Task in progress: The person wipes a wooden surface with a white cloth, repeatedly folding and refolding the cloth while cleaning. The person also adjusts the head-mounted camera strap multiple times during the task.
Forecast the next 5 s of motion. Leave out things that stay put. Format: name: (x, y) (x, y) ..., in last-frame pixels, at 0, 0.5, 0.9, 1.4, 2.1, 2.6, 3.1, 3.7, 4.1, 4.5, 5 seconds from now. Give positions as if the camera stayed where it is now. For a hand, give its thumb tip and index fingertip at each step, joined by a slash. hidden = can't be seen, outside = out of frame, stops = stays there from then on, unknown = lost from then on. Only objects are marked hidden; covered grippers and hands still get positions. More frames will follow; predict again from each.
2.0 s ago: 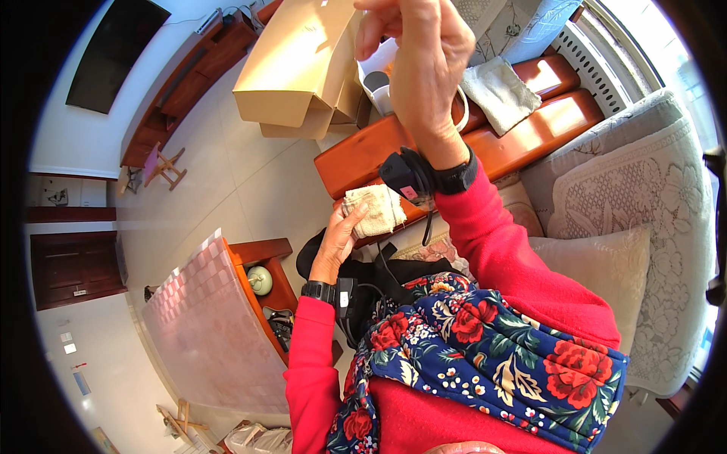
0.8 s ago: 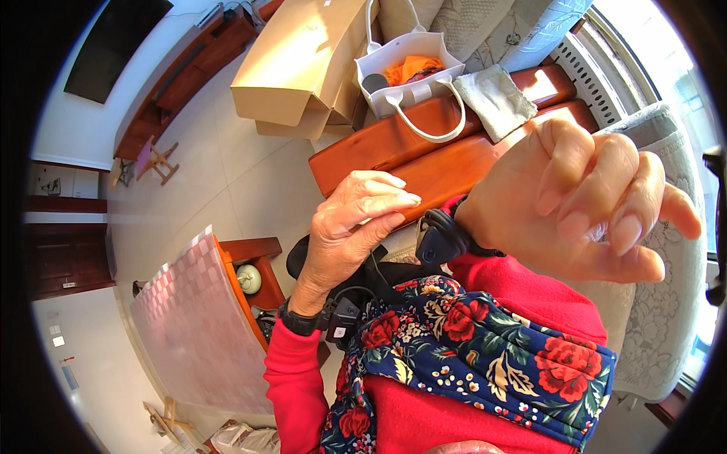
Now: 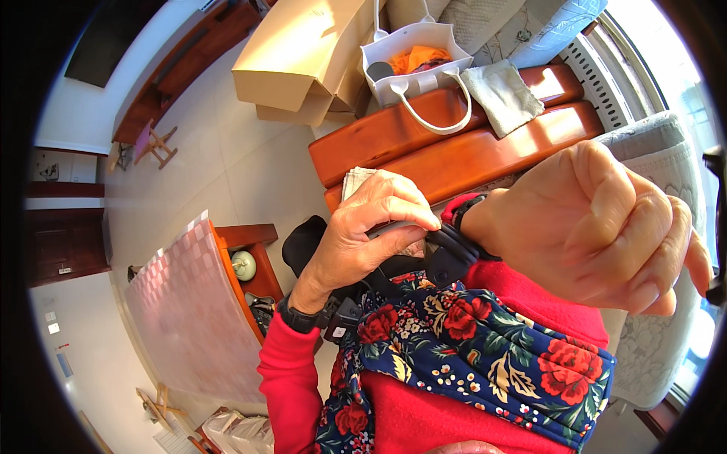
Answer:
small folded beige cloth: (359, 182) (359, 182) (359, 182) (359, 182) (359, 182) (359, 182) (359, 182) (359, 182) (359, 182) (379, 190) (377, 190)
left hand: (424, 238)/(430, 226) (434, 243)/(440, 228) (430, 253)/(431, 237) (423, 262)/(426, 249) (412, 222)/(413, 204) (389, 201)/(392, 195) (382, 198)/(386, 195) (352, 195)/(356, 191) (369, 208)/(377, 190) (373, 223)/(381, 187) (368, 214)/(381, 189)
right hand: (670, 314)/(690, 308) (693, 254)/(706, 255) (688, 283)/(705, 296) (674, 325)/(675, 349) (695, 208)/(712, 194) (532, 16)/outside (510, 24)/(490, 13) (503, 45)/(484, 34) (528, 70)/(517, 60) (540, 85)/(534, 79) (534, 90)/(525, 83)

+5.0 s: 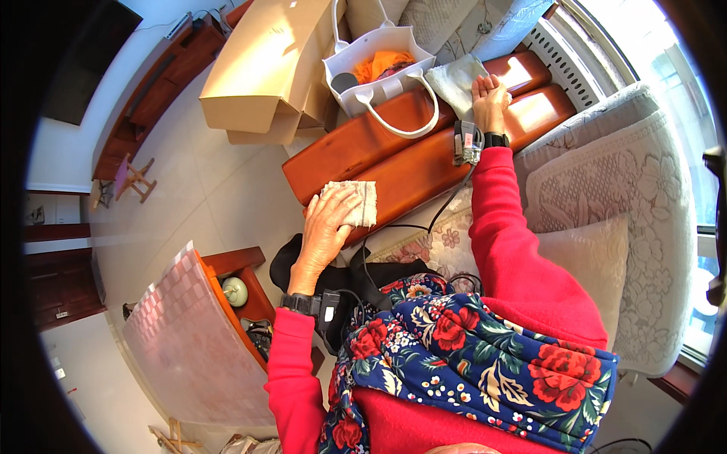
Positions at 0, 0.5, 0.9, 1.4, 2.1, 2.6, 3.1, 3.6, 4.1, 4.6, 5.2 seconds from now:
small folded beige cloth: (351, 203) (351, 199) (351, 202) (351, 202) (349, 203) (349, 203) (349, 203) (351, 203) (354, 193) (338, 203) (281, 207)
larger white cloth: (459, 86) (459, 86) (459, 86) (459, 86) (459, 86) (459, 86) (459, 86) (459, 86) (463, 89) (509, 80) (353, 183)
left hand: (349, 226)/(358, 200) (347, 219)/(354, 197) (346, 226)/(357, 199) (344, 223)/(356, 199) (365, 226)/(356, 196) (394, 199)/(382, 167) (367, 203)/(358, 187) (359, 233)/(359, 203) (357, 216)/(356, 181) (333, 212)/(332, 195) (259, 212)/(271, 200)
right hand: (500, 81)/(491, 75) (504, 64)/(500, 60) (479, 29)/(478, 31) (473, 37)/(476, 34) (460, 36)/(454, 33) (420, 12)/(402, 10) (435, 29)/(423, 26) (499, 59)/(490, 60) (458, 127)/(460, 95) (514, 106)/(512, 85) (363, 217)/(352, 205)

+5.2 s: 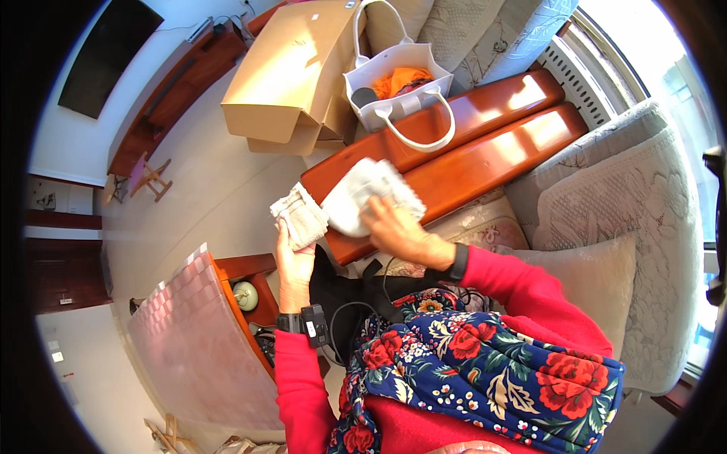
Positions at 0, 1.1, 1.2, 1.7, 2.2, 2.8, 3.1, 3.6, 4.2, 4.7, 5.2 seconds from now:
small folded beige cloth: (299, 216) (298, 267) (300, 266) stops
larger white cloth: (370, 196) (352, 193) (331, 203) (358, 259) (357, 192) (540, 111) (494, 128) (377, 191) (464, 127) (449, 138) (447, 139)
left hand: (277, 220)/(289, 208) (294, 272)/(294, 261) (295, 270)/(295, 260) (295, 268)/(295, 258) (295, 270)/(294, 260) (294, 270)/(295, 260) (294, 270)/(295, 261) (294, 271)/(296, 261) (296, 270)/(300, 260) stops
right hand: (378, 230)/(369, 218) (369, 221)/(346, 207) (349, 230)/(325, 223) (375, 276)/(367, 277) (372, 218)/(347, 209) (525, 122)/(532, 111) (485, 149)/(485, 130) (386, 219)/(366, 210) (470, 149)/(470, 132) (452, 164)/(452, 147) (453, 163)/(448, 142)

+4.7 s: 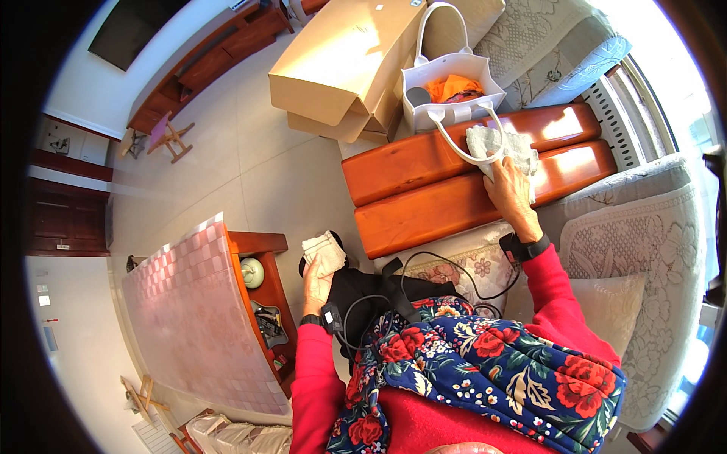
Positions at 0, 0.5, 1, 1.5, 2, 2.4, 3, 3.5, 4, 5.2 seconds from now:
small folded beige cloth: (324, 253) (323, 253) (323, 254) (310, 242) (322, 183) (386, 195) (401, 232) (381, 228) (382, 196) (384, 188)
larger white cloth: (502, 154) (500, 154) (501, 154) (448, 177) (496, 165) (551, 149) (530, 151) (527, 153) (451, 179) (488, 139)
left hand: (316, 255)/(319, 244) (317, 257)/(319, 245) (314, 254)/(319, 244) (296, 244)/(302, 232) (310, 187)/(315, 175) (383, 212)/(386, 189) (390, 255)/(409, 235) (369, 247)/(386, 227) (364, 206)/(373, 182) (380, 214)/(389, 187)
right hand: (490, 178)/(493, 162) (490, 177)/(490, 156) (491, 178)/(491, 158) (445, 205)/(435, 185) (497, 194)/(490, 170) (535, 163)/(541, 145) (515, 172)/(518, 151) (512, 174)/(515, 152) (443, 207)/(435, 185) (475, 167)/(477, 150)

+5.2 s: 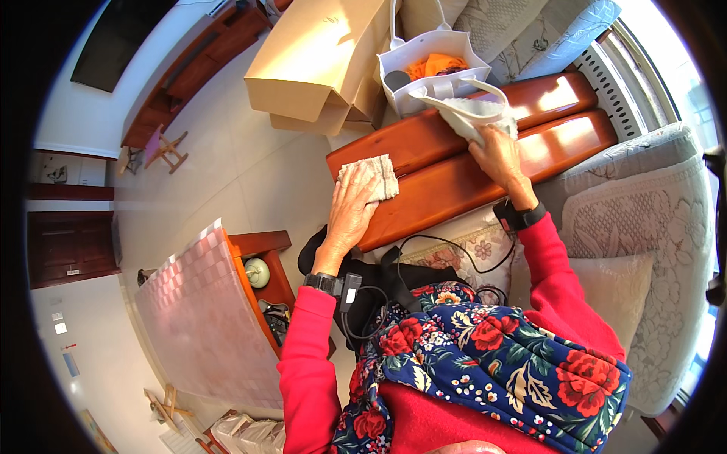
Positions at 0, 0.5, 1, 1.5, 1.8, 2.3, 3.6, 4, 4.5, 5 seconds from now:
larger white cloth: (474, 118) (435, 148) (444, 166) stops
left hand: (372, 205)/(377, 176) (372, 205)/(377, 175) (373, 204)/(377, 174) (373, 204)/(378, 174) (374, 205)/(378, 175) (377, 199)/(381, 185) (378, 184)/(386, 181) (403, 200)/(410, 206) (378, 190)/(388, 194) (377, 190)/(381, 183)
right hand: (465, 148)/(466, 130) (430, 167)/(427, 152) (444, 109)/(424, 120) (411, 58)/(394, 61) (406, 61)/(394, 62) (414, 42)/(408, 43) (399, 27)/(389, 27) (403, 23)/(390, 25) (397, 25)/(384, 28) (389, 18)/(375, 24)

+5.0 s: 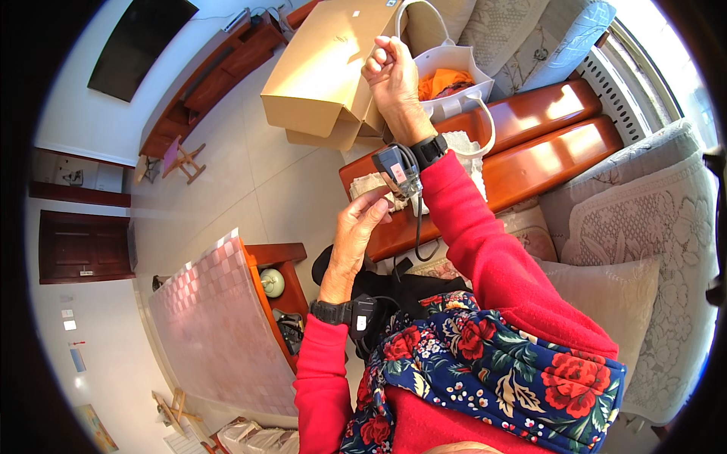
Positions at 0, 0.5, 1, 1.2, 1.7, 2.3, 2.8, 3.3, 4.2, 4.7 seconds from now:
small folded beige cloth: (375, 190) (375, 190) (375, 190) (375, 190) (375, 190) (375, 190) (375, 190) (375, 190) (386, 185) (388, 207)
larger white cloth: (445, 168) (445, 168) (445, 168) (445, 168) (445, 168) (445, 168) (445, 168) (445, 168) (560, 133) (451, 181)
left hand: (385, 202)/(390, 195) (418, 201)/(412, 178) (415, 201)/(407, 177) (412, 197)/(412, 180) (399, 192)/(409, 192) (413, 197)/(419, 200) (403, 198)/(410, 200) (372, 201)/(371, 187) (379, 205)/(378, 188) (382, 220)/(380, 211)
right hand: (393, 37)/(380, 43) (393, 28)/(372, 37) (407, 41)/(399, 43) (409, 51)/(407, 54) (417, 52)/(421, 61) (427, 46)/(435, 56) (442, 44)/(443, 48) (440, 175)/(435, 165) (541, 144)/(543, 126) (451, 202)/(436, 190)

